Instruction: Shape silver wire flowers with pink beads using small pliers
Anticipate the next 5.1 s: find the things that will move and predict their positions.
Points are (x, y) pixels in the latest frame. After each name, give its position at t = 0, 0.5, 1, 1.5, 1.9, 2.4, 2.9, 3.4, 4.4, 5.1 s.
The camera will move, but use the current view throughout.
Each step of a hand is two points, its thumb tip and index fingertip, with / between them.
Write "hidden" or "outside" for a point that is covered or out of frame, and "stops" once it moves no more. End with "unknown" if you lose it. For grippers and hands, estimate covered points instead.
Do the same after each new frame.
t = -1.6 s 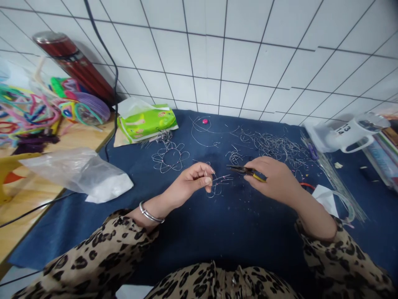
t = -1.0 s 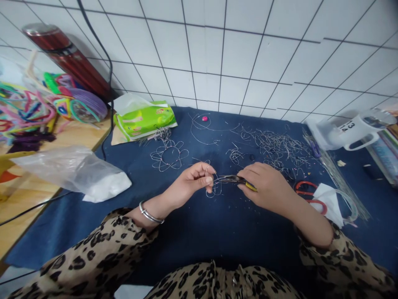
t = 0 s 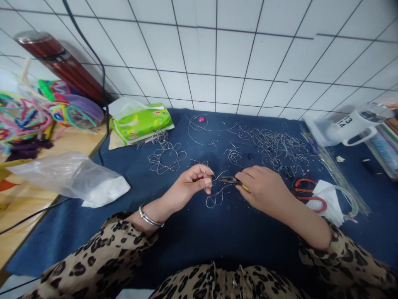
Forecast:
small pliers with yellow and black handles: (236, 181) (234, 182) (233, 183) (233, 182) (234, 182) (227, 170) (222, 169) (224, 167) (233, 177) (231, 176)
right hand: (241, 185)/(237, 180) (243, 185)/(238, 183) (244, 184)/(237, 183) (242, 185)/(237, 183) (243, 186)/(239, 183) (227, 178)/(227, 174) (223, 177)/(222, 175) (224, 175)/(224, 173) (241, 180)/(239, 180) (241, 180)/(238, 180)

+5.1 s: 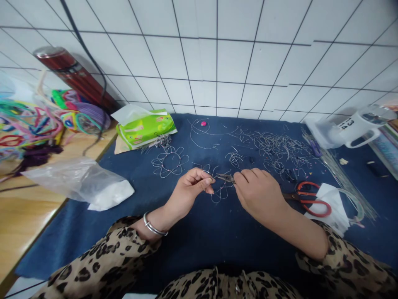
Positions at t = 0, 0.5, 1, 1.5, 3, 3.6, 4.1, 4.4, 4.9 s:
silver wire flower: (219, 186) (217, 186) (216, 187) (215, 187) (207, 183) (207, 187) (208, 183) stops
left hand: (211, 180)/(210, 179) (211, 180)/(209, 179) (213, 183)/(211, 182) (211, 185)/(212, 183) (216, 188)/(213, 185) (216, 188)/(213, 186) (212, 184)/(212, 183) (213, 183)/(212, 183) (211, 181)/(212, 181)
right hand: (243, 183)/(239, 184) (242, 185)/(240, 184) (240, 186)/(238, 184) (241, 186)/(238, 186) (234, 192)/(231, 189) (232, 191)/(230, 189) (234, 189)/(232, 187) stops

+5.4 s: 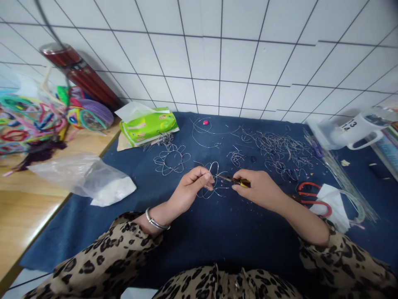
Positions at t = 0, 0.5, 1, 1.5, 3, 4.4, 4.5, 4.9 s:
small pliers with yellow and black handles: (236, 181) (237, 182) (237, 181) (236, 180) (235, 173) (238, 167) (238, 167) (246, 164)
left hand: (210, 175)/(213, 179) (211, 177)/(212, 182) (212, 177)/(211, 183) (207, 173)/(207, 179) (203, 167)/(202, 174) (211, 172)/(210, 177) (211, 172)/(210, 177) (208, 171)/(204, 176)
right hand: (236, 187)/(235, 185) (238, 187)/(235, 184) (238, 186)/(236, 183) (238, 186)/(236, 182) (238, 178)/(236, 175) (240, 174)/(236, 171) (239, 174)/(236, 171) (246, 172)/(243, 166)

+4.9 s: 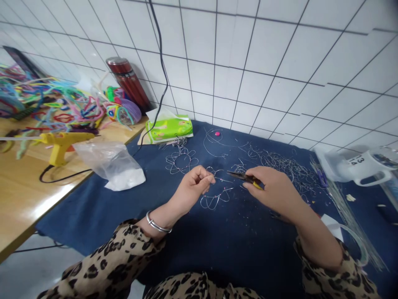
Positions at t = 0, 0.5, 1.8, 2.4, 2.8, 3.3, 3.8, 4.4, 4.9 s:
small pliers with yellow and black handles: (248, 178) (234, 185) (235, 184) (239, 184) (239, 185) (239, 187) stops
silver wire flower: (216, 191) (216, 192) (217, 188) (218, 190) (218, 190) (218, 190) (217, 187) (216, 186) (217, 183)
right hand: (247, 185)/(245, 179) (241, 188)/(240, 188) (244, 189)/(241, 188) (244, 188)/(245, 188) (242, 189)/(241, 186) (240, 190)/(240, 188) (240, 191)/(239, 190) (239, 191)/(239, 192) (239, 190)/(238, 189)

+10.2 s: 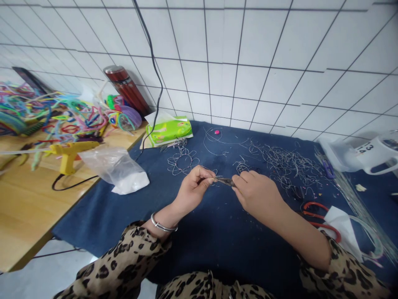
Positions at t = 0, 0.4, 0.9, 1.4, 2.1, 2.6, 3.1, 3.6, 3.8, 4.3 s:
small pliers with yellow and black handles: (231, 183) (231, 182) (234, 180) (236, 178) (239, 171) stops
silver wire flower: (215, 179) (215, 180) (216, 181) (219, 181) (221, 188) (224, 195) (225, 198) (226, 199) (226, 201) (224, 204)
left hand: (213, 179)/(210, 179) (213, 179)/(210, 179) (215, 179)/(215, 176) (215, 177)/(214, 173) (218, 180)/(217, 177) (223, 185)/(222, 182) (223, 185)/(225, 183) (222, 185)/(221, 189) (221, 187)/(221, 191) (221, 186)/(225, 187)
right hand: (237, 186)/(237, 186) (237, 187)/(238, 188) (236, 185)/(238, 184) (238, 184)/(239, 183) (236, 178)/(236, 174) (235, 180)/(232, 176) (237, 178)/(235, 175) stops

